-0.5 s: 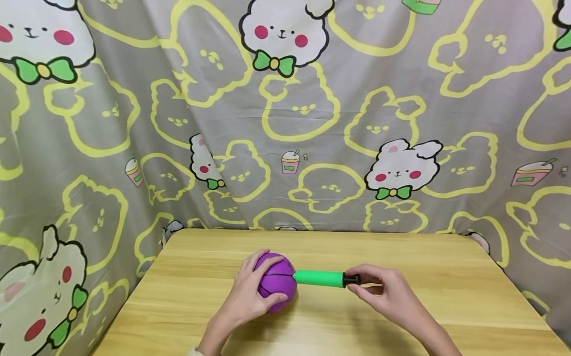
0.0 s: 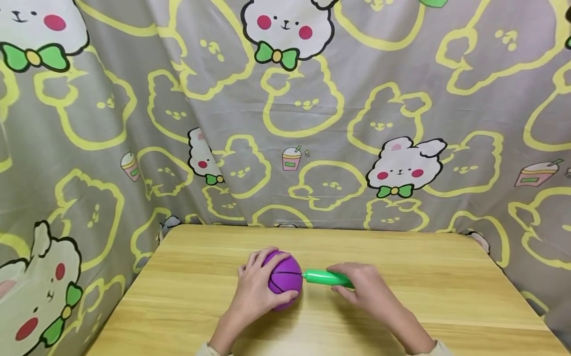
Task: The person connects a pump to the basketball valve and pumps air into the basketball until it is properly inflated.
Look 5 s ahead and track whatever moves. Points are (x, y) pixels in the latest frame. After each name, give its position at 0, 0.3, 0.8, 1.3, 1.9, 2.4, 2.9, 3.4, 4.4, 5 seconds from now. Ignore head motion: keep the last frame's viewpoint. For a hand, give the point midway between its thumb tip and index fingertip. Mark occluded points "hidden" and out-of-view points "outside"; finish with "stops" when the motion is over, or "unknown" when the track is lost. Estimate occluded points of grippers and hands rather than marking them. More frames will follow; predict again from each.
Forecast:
green hand pump with black handle: (335, 279) (337, 278) (337, 274) (338, 277) (342, 281) (345, 283) (346, 284) (347, 284) (350, 287) (350, 291)
left hand: (294, 275) (298, 273) (298, 273) (297, 273) (300, 277) (302, 279) (302, 281) (302, 281) stops
right hand: (329, 281) (315, 278) (307, 277) (307, 279) (312, 284) (314, 285) (316, 287) (317, 288) (319, 291) (321, 293)

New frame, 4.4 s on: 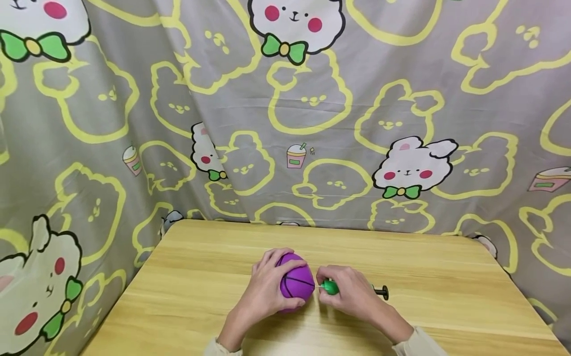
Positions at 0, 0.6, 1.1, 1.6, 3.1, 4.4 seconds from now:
green hand pump with black handle: (353, 290) (354, 294) (356, 297) (390, 299) (384, 302) hidden
right hand: (322, 293) (324, 295) (327, 299) (353, 288) (371, 282) unknown

